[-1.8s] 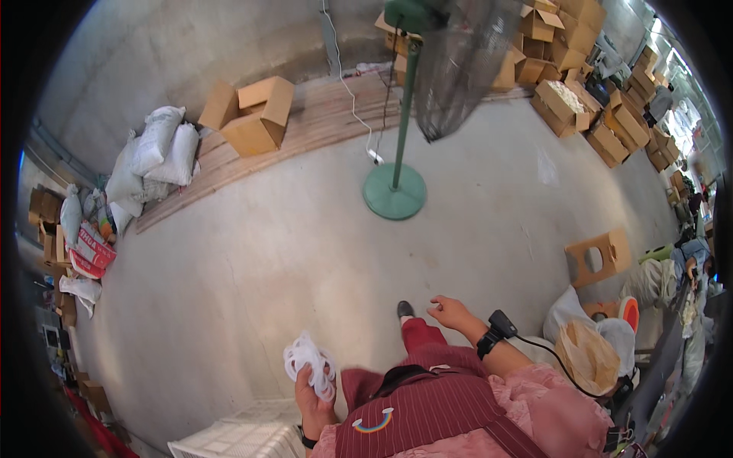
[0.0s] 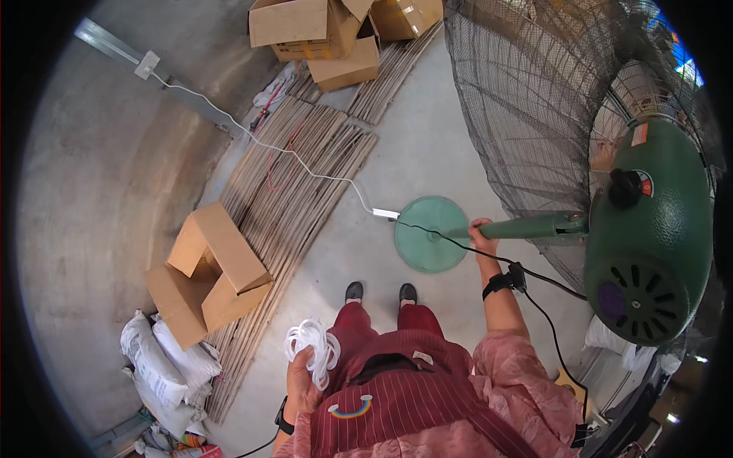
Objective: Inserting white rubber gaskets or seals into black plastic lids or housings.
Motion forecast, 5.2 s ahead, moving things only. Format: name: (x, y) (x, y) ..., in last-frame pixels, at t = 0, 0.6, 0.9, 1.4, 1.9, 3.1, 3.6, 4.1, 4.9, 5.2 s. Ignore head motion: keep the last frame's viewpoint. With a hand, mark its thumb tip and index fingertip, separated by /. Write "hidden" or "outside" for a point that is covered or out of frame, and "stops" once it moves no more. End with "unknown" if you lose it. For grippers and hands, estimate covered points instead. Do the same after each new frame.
green pedestal fan: (578, 224) (554, 269) (528, 277) (504, 320) (494, 294) (484, 268) (457, 265) (452, 303) (419, 208) (359, 190)
bunch of white rubber gaskets: (313, 348) (256, 324) (245, 335) (218, 302) (202, 290) hidden hidden (190, 283) (176, 265) (172, 275)
left hand: (308, 347)/(310, 336) (256, 326)/(259, 312) (241, 335)/(245, 322) (215, 303)/(220, 291) (195, 293)/(204, 288) unknown
right hand: (469, 228)/(475, 225) (440, 250)/(446, 247) (430, 255)/(436, 252) (415, 255)/(423, 256) (414, 248)/(418, 248) (380, 248)/(391, 245) (380, 249)/(390, 249) (384, 242)/(391, 241) (360, 237)/(386, 236) (338, 295)/(355, 296)

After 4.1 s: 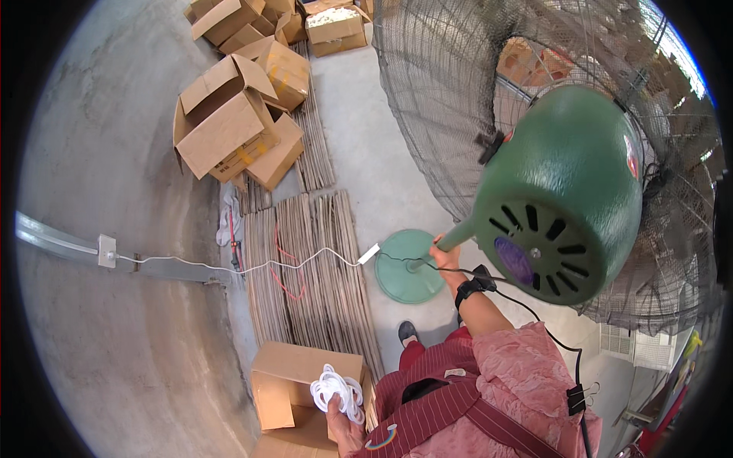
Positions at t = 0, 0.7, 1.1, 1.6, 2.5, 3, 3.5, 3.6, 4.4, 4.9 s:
green pedestal fan: (515, 212) (480, 180) (452, 192) stops
bunch of white rubber gaskets: (337, 393) (323, 384) (337, 388) (423, 394) (511, 403) (584, 354) (623, 297) (628, 283) (654, 202) (654, 195)
left hand: (334, 397)/(331, 387) (320, 376)/(323, 366) (337, 385)/(336, 372) (420, 392)/(424, 385) (515, 404)/(515, 396) (588, 351)/(584, 349) (627, 294)/(621, 292) (631, 279)/(626, 278) (656, 201)/(652, 202) (655, 194)/(652, 195)
right hand: (426, 250)/(430, 244) (417, 254)/(427, 242) (429, 308)/(436, 300) (463, 398)/(461, 394) (499, 418)/(499, 416) (550, 399)/(545, 398) unknown

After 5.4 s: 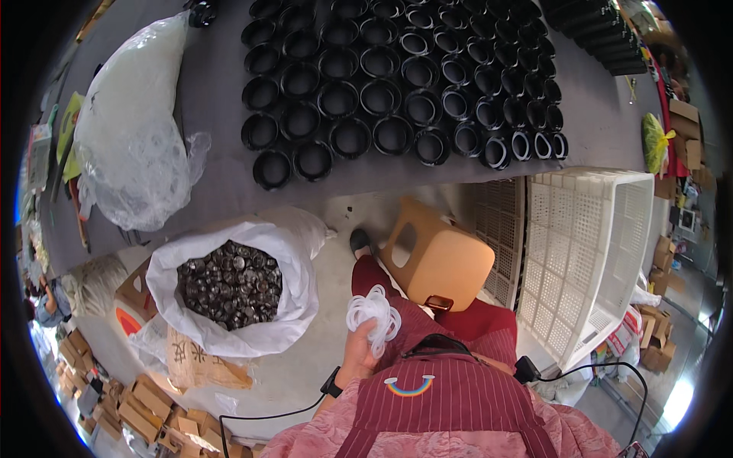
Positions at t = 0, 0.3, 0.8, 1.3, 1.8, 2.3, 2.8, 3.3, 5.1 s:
bunch of white rubber gaskets: (373, 317) (365, 305) (338, 311) (401, 238) (406, 234) (391, 258) (383, 231) (382, 227) (482, 164)
orange plastic stool: (440, 259) (440, 259) (412, 249) (419, 226) (411, 208) (403, 202) (403, 202) hidden hidden
left hand: (375, 322)/(371, 306) (363, 310)/(362, 294) (337, 313)/(334, 301) (398, 240)/(397, 227) (406, 241)/(403, 226) (387, 263)/(391, 247) (382, 228)/(380, 221) (380, 234)/(375, 211) (488, 168)/(483, 145)

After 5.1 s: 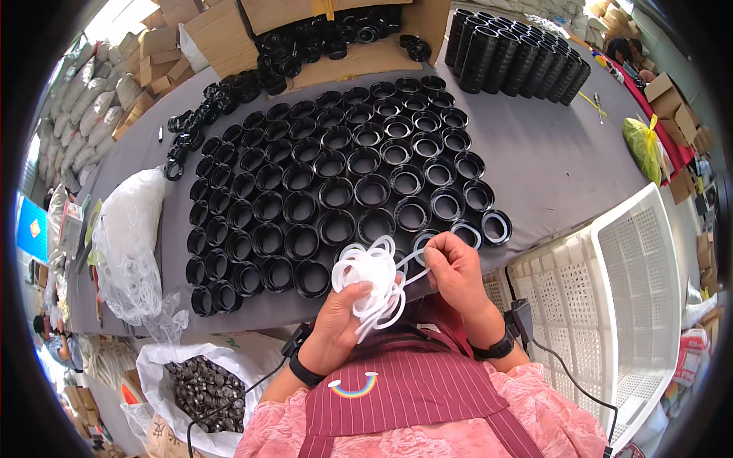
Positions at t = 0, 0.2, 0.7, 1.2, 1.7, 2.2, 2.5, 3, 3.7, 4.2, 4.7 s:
bunch of white rubber gaskets: (369, 283) (350, 285) (352, 281) (347, 272) (347, 271) (353, 264) (360, 276) (345, 275) (347, 267) (327, 278) (315, 274)
white rubber gasket: (412, 267) (396, 268) (476, 218) (479, 192) stops
white rubber gasket: hidden hidden hidden hidden hidden (385, 280) (393, 266) (448, 201) stops
white rubber gasket: hidden hidden hidden hidden hidden hidden hidden hidden (377, 288) (402, 257) (417, 215)
left hand: (369, 286)/(375, 261) (350, 289)/(357, 262) (349, 283)/(358, 261) (343, 274)/(352, 252) (342, 272)/(348, 251) (354, 267)/(354, 244) (358, 277)/(366, 254) (343, 275)/(351, 256) (348, 270)/(345, 246) (325, 277)/(327, 255) (311, 272)/(317, 252)
right hand: (426, 249)/(426, 255) (412, 250)/(412, 256) (500, 214)/(497, 218) (499, 188)/(496, 182) (488, 191)/(488, 187) (395, 274)/(394, 274) (405, 258)/(405, 259) (466, 193)/(464, 195) (385, 281)/(390, 285) (422, 246)/(421, 250) (430, 206)/(429, 205)

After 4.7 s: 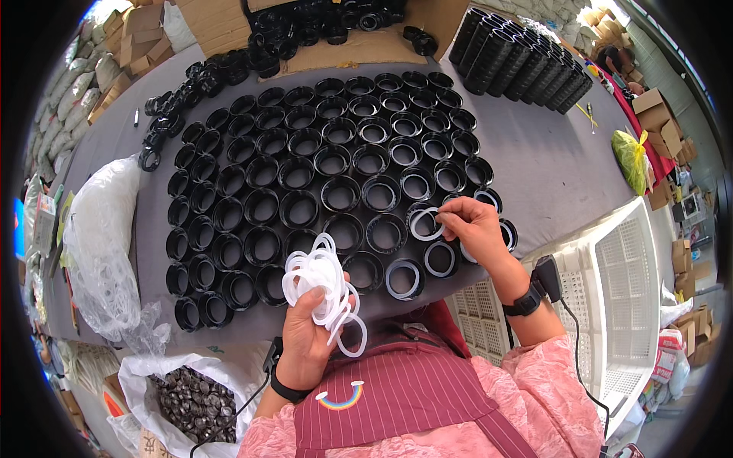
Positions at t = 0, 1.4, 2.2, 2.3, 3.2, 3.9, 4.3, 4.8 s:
bunch of white rubber gaskets: (321, 289) (277, 299) (279, 293) (280, 293) (255, 308) (257, 306) (267, 304) (291, 305)
white rubber gasket: hidden (408, 228) (387, 233) stops
left hand: (319, 289)/(321, 263) (276, 303)/(272, 277) (278, 299)/(276, 272) (280, 299)/(279, 271) (258, 317)/(247, 291) (259, 316)/(250, 289) (271, 314)/(261, 287) (292, 313)/(288, 285)
right hand: (442, 215)/(441, 213) (428, 233)/(421, 229) (401, 229)/(395, 222) (398, 229)/(395, 222) (382, 270)/(378, 270) (380, 264)/(376, 258) (370, 272)/(371, 265) (341, 308)/(336, 302)

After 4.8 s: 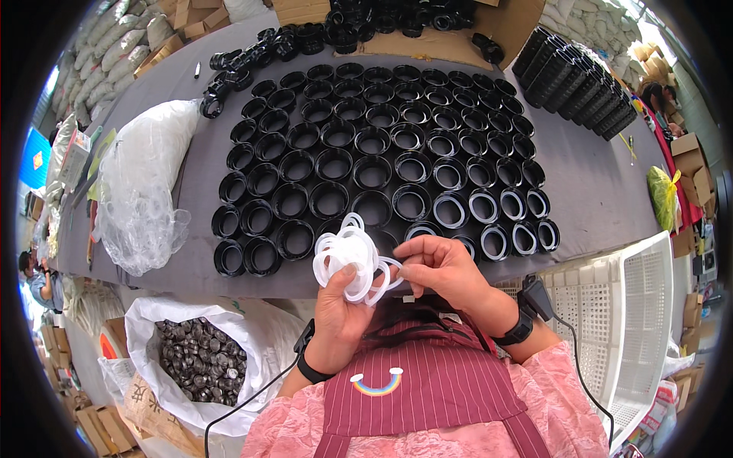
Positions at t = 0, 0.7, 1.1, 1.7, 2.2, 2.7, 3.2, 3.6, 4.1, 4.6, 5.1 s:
bunch of white rubber gaskets: (350, 261) (350, 254) (362, 243) (367, 242) (389, 223) (396, 222) (398, 225) (381, 226) (374, 222) (371, 223) (386, 219)
white rubber gasket: (387, 274) (526, 194) (538, 173) (532, 173) (541, 170) stops
white rubber gasket: hidden hidden hidden hidden hidden (445, 245) (448, 249) (459, 281) (520, 166) (509, 172) (518, 166)
left hand: (352, 267)/(349, 242) (358, 265)/(347, 237) (366, 253)/(356, 229) (371, 253)/(360, 228) (397, 237)/(381, 202) (408, 235)/(387, 204) (404, 235)/(388, 208) (391, 237)/(374, 209) (379, 229)/(363, 206) (374, 233)/(360, 208) (394, 232)/(374, 203)
right hand: (405, 268)/(398, 263) (536, 190)/(532, 191) (547, 176)/(544, 170) (538, 177)/(534, 173) (532, 179)/(534, 177) (448, 246)/(445, 242) (452, 256)/(447, 247) (467, 293)/(464, 290) (531, 168)/(528, 167) (520, 171)/(519, 170) (440, 247)/(434, 236)

